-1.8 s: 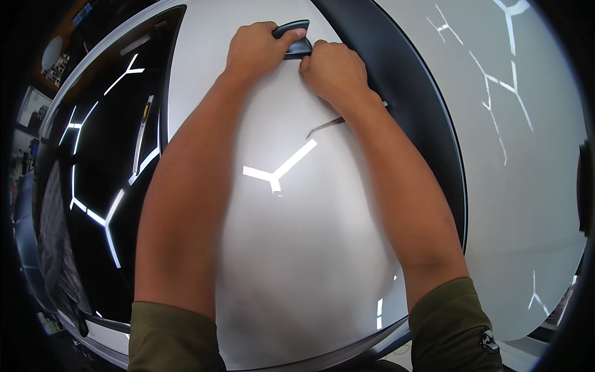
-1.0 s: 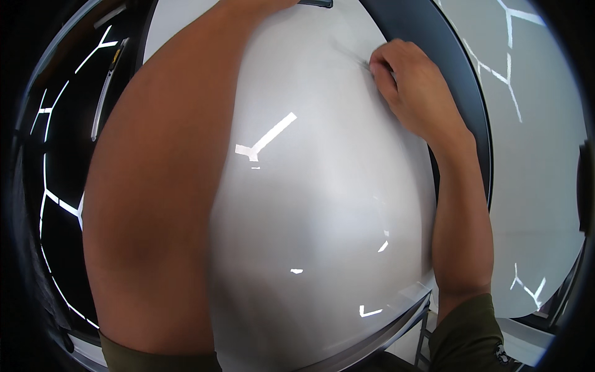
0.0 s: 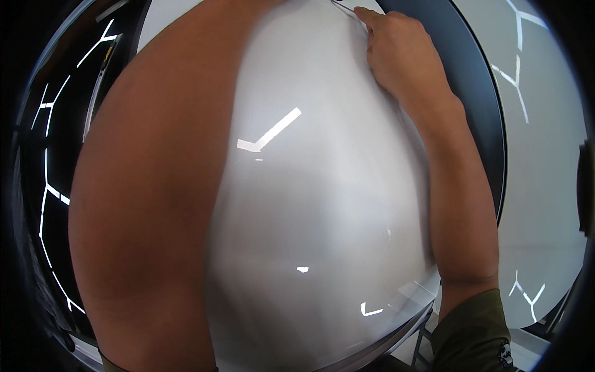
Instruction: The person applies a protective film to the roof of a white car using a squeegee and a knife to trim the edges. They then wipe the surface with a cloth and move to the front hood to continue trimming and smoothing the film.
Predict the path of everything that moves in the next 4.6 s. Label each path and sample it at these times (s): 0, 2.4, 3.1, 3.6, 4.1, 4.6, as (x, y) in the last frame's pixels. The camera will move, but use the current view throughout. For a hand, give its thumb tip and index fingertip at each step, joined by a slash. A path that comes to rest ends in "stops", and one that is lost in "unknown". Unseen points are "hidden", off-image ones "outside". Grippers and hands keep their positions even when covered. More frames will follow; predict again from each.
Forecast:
curved metal tweezers: (351, 11) (355, 9) (355, 3) outside (332, 66) (351, 114)
right hand: (379, 33)/(363, 12) (366, 33)/(364, 31) (356, 29)/(354, 26) (369, 14)/(367, 14) (365, 55)/(354, 44) (351, 6)/(349, 7)

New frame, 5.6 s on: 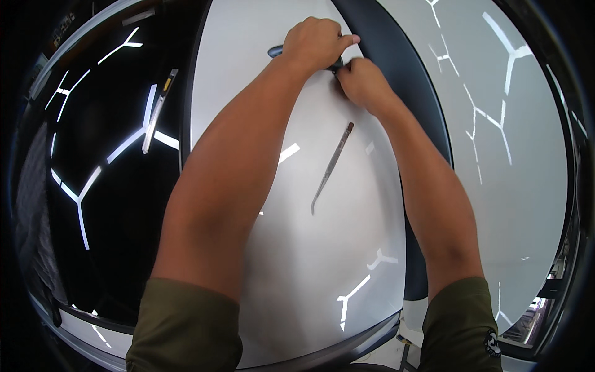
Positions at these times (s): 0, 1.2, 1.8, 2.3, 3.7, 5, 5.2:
curved metal tweezers: (332, 165) (332, 165) (332, 165) (332, 165) (372, 296) (285, 71) (282, 67)
dark film scrap: (340, 67) (375, 127) (375, 111) (375, 101) hidden hidden hidden
left hand: (354, 40)/(329, 47) (344, 38)/(319, 44) (324, 52)/(321, 46) (339, 110)/(329, 91) (358, 283)/(363, 276) (286, 103)/(287, 103) (282, 99)/(282, 99)
right hand: (333, 71)/(342, 81) (382, 129)/(382, 132) (384, 124)/(380, 116) (385, 109)/(377, 100) (382, 295)/(391, 272) (294, 104)/(297, 74) (290, 101)/(294, 71)

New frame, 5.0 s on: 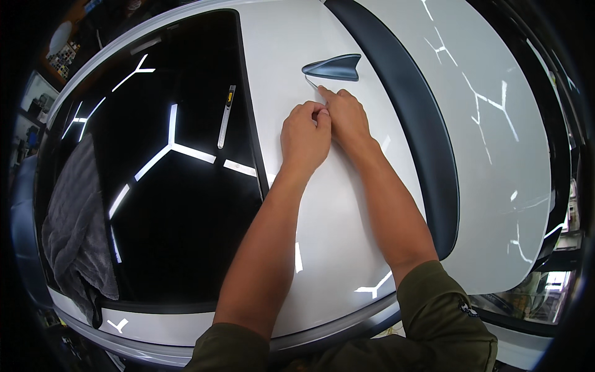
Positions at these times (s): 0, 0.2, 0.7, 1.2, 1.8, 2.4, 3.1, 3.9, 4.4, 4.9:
curved metal tweezers: (315, 86) (312, 83) (317, 83) (316, 83) (333, 88) (373, 91) (362, 76) stops
left hand: (322, 110)/(321, 110) (319, 108)/(317, 107) (323, 110)/(324, 109) (323, 112)/(321, 108) (327, 119)/(324, 114) (320, 127)/(316, 119) (344, 57)/(324, 58) unknown
right hand: (325, 111)/(323, 88) (321, 109)/(321, 86) (329, 106)/(324, 84) (327, 105)/(323, 85) (351, 108)/(341, 89) (379, 103)/(373, 91) (365, 96)/(359, 95) stops

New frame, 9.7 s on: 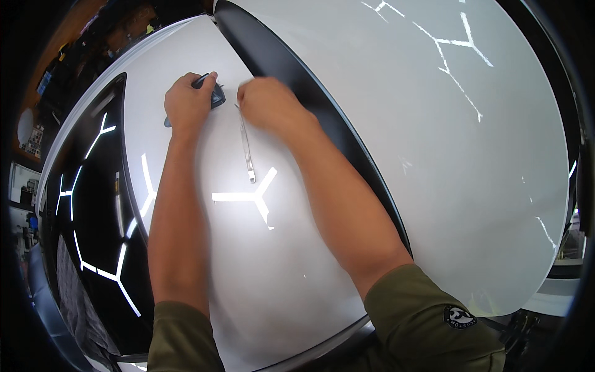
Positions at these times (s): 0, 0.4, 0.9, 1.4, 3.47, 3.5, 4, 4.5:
curved metal tweezers: (246, 146) (246, 146) (246, 146) (246, 146) (242, 111) (247, 114) (250, 84) (225, 88)
dark film scrap: (222, 86) (215, 81) hidden hidden hidden hidden hidden (258, 134)
right hand: (248, 105)/(244, 102) (226, 88)/(224, 88) (224, 83)/(218, 80) (223, 82)/(217, 83) (245, 140)/(247, 128) (249, 136)/(250, 126) (256, 110)/(256, 106) (232, 98)/(231, 96)

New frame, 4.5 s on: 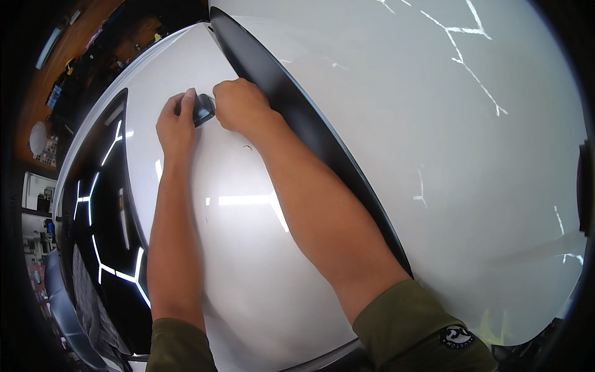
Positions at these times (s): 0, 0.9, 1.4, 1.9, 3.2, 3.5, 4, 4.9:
curved metal tweezers: (213, 100) (216, 94) (218, 95) (220, 98) (226, 108) hidden hidden hidden
left hand: (192, 90)/(189, 97) (195, 90)/(189, 96) (196, 90)/(188, 96) (197, 90)/(188, 96) (194, 83)/(188, 89) (194, 75)/(188, 90) (200, 72)/(193, 86) (203, 73)/(189, 82)
right hand: (225, 107)/(225, 105) (231, 100)/(228, 101) (228, 102)/(228, 99) (233, 105)/(233, 102) (235, 111)/(238, 108) (251, 107)/(254, 102) (256, 104)/(261, 100) (250, 91)/(251, 89)

